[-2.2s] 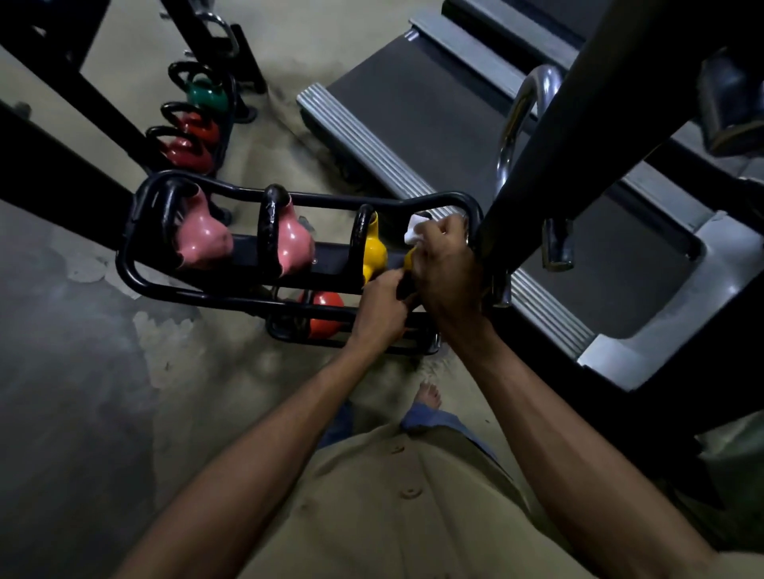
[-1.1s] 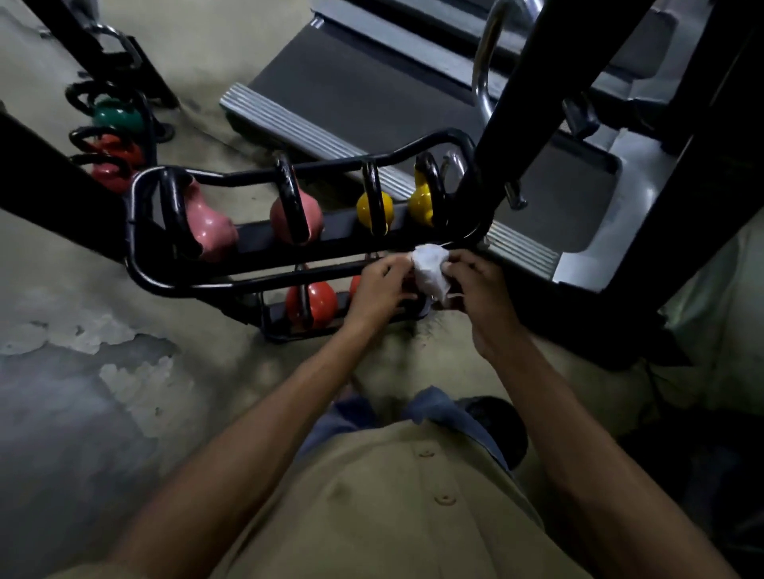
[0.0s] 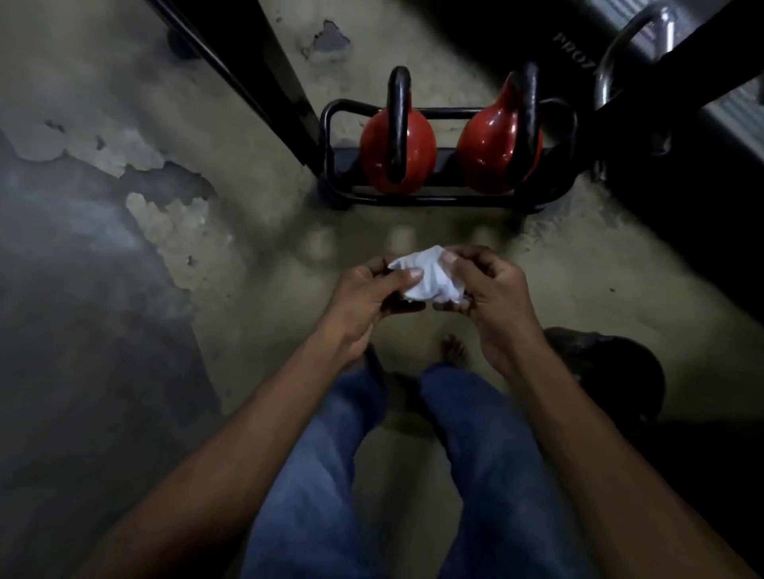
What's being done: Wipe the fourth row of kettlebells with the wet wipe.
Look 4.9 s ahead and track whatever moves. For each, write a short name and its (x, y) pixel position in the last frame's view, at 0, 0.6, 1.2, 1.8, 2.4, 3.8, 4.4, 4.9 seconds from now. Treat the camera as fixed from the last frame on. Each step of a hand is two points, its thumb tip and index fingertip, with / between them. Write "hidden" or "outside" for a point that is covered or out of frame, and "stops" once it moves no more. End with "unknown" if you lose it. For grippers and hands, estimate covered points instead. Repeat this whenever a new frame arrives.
white wet wipe: (429, 276) (433, 202) (426, 164) (420, 121) (398, 64) (412, 78) (386, 104) (390, 89)
left hand: (415, 276)/(419, 269) (419, 210)/(420, 207) (399, 155)/(414, 145) (402, 129)/(404, 104) (409, 148)/(413, 109) (409, 143)/(412, 104) (407, 155)/(398, 115) (399, 174)/(394, 150)
right hand: (449, 257)/(443, 257) (432, 180)/(427, 191) (436, 143)/(429, 152) (414, 129)/(419, 123) (405, 63)/(402, 78) (416, 73)/(417, 92) (409, 97)/(403, 110) (382, 86)/(390, 84)

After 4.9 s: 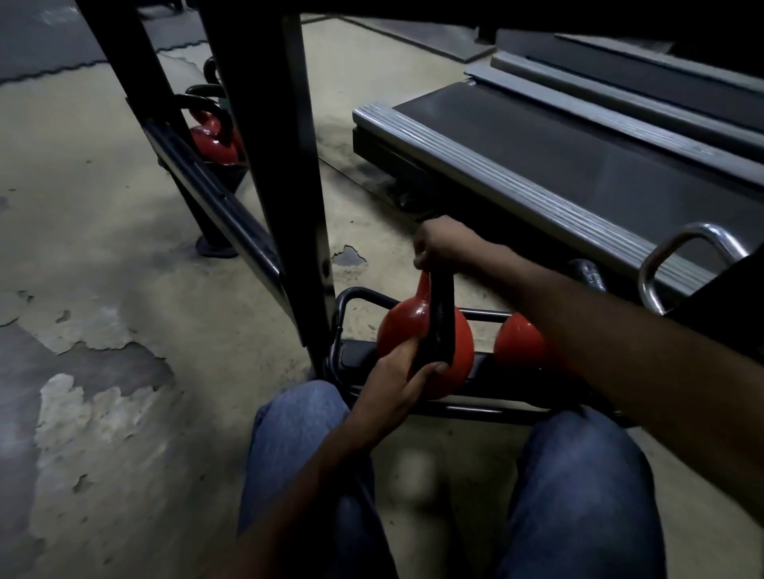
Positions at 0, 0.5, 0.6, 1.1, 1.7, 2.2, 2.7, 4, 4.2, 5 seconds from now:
white wet wipe: (430, 265) (436, 251) (437, 248) (459, 277) (461, 284) (454, 287) (429, 280) (423, 272) (423, 270) hidden
right hand: (420, 264)/(427, 265) (426, 261)/(426, 261) (440, 243)/(442, 250) (450, 278)/(446, 275) (461, 279)/(453, 284) (454, 284)/(447, 287) (426, 295)/(426, 292) (448, 299)/(423, 291) (449, 293)/(427, 289) (423, 267)/(434, 275)

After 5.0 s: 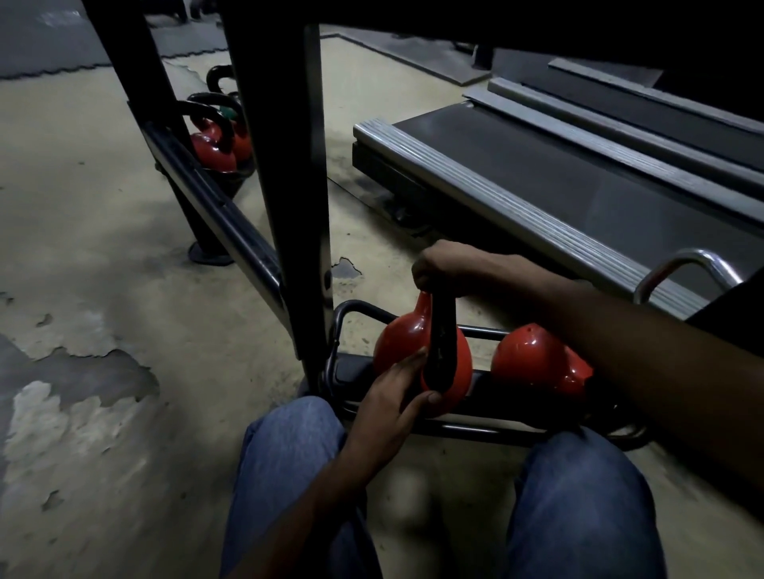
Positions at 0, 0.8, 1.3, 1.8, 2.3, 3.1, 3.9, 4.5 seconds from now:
white wet wipe: hidden (457, 296) (460, 291) (463, 314) (446, 296) (436, 308) (434, 351) (445, 335)
right hand: (424, 282)/(435, 290) (460, 296)/(453, 301) (457, 289)/(454, 291) (461, 316)/(454, 314) (432, 310)/(434, 300) (423, 339)/(430, 328) (426, 380)/(428, 360) (444, 357)/(441, 346)

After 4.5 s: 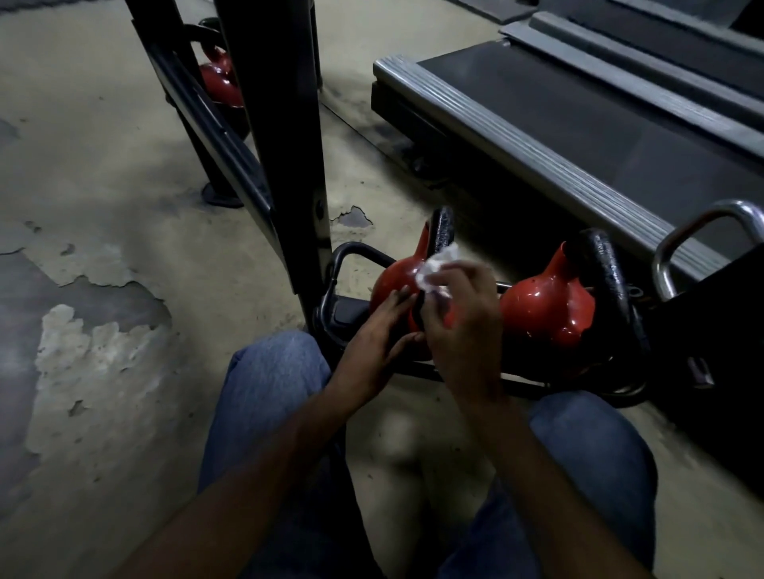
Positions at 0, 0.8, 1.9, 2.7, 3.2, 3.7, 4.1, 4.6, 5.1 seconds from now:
white wet wipe: (434, 270) (426, 314) (443, 308) (453, 282) (401, 307) (407, 316) (453, 284) (415, 273) (427, 287)
left hand: (423, 331)/(420, 283) (409, 325)/(409, 287) (408, 330)/(409, 290) (409, 331)/(410, 291) (411, 328)/(406, 289) (417, 336)/(411, 296) (418, 326)/(410, 295) stops
right hand: (432, 293)/(430, 281) (428, 332)/(418, 317) (426, 322)/(444, 322) (453, 290)/(442, 286) (409, 317)/(414, 306) (409, 320)/(410, 311) (455, 297)/(438, 287) (450, 273)/(430, 275) (419, 305)/(430, 288)

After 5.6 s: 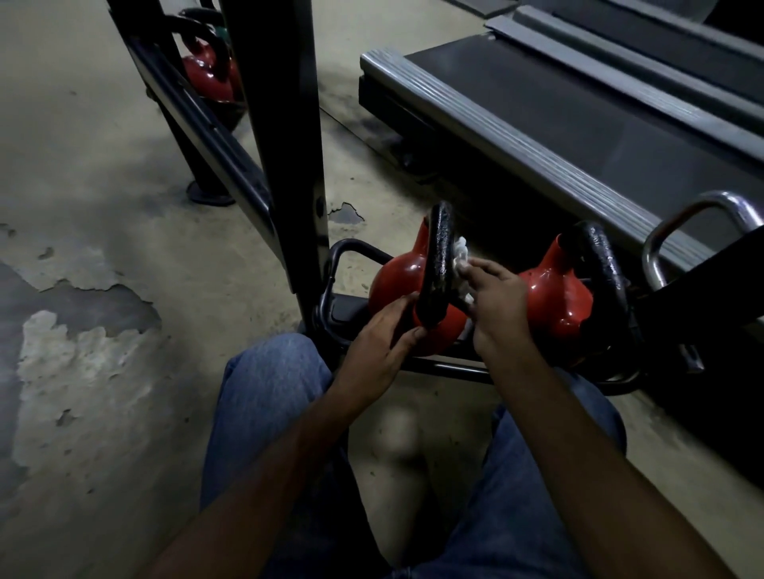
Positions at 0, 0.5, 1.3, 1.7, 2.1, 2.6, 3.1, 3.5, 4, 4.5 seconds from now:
white wet wipe: (461, 257) (454, 245) (433, 316) (428, 283) (430, 290) (460, 272) (423, 230) (432, 226) (429, 305) (446, 268)
right hand: (457, 266)/(458, 265) (449, 245)/(429, 239) (443, 327)/(443, 320) (437, 303)/(436, 285) (443, 305)/(440, 296) (462, 278)/(451, 278) (449, 241)/(432, 233) (438, 245)/(434, 237) (443, 314)/(436, 305) (447, 277)/(445, 266)

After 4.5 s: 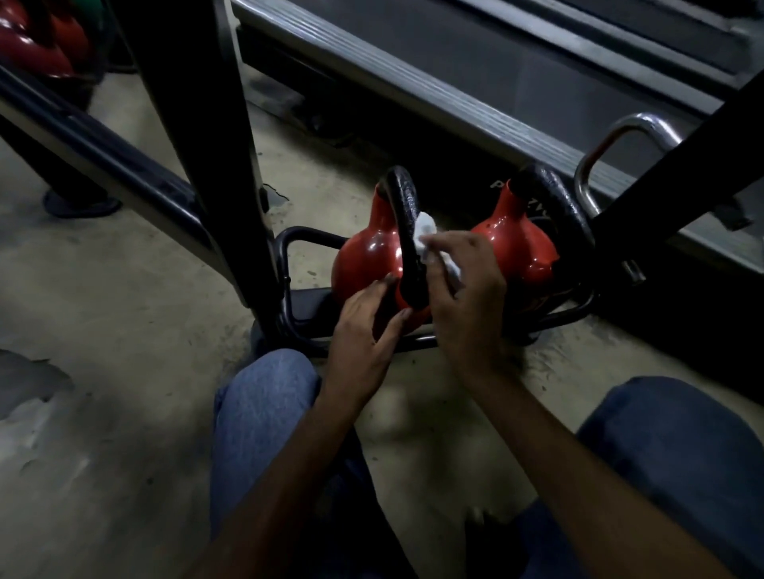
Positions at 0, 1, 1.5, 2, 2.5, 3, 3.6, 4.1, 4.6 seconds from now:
white wet wipe: (430, 242) (598, 188) (522, 164) (511, 195) (511, 179) (519, 199) (519, 167) (521, 188) (522, 208)
left hand: (404, 307)/(390, 272) (558, 262)/(561, 221) (587, 273)/(582, 203) (575, 273)/(593, 198) (570, 279)/(580, 206) (582, 280)/(577, 211) (559, 287)/(541, 247) stops
right hand: (434, 252)/(428, 241) (604, 180)/(587, 175) (539, 159)/(530, 167) (513, 187)/(523, 181) (508, 171)/(516, 170) (544, 201)/(532, 200) (525, 155)/(527, 167) (525, 192)/(517, 193) (549, 182)/(535, 203)

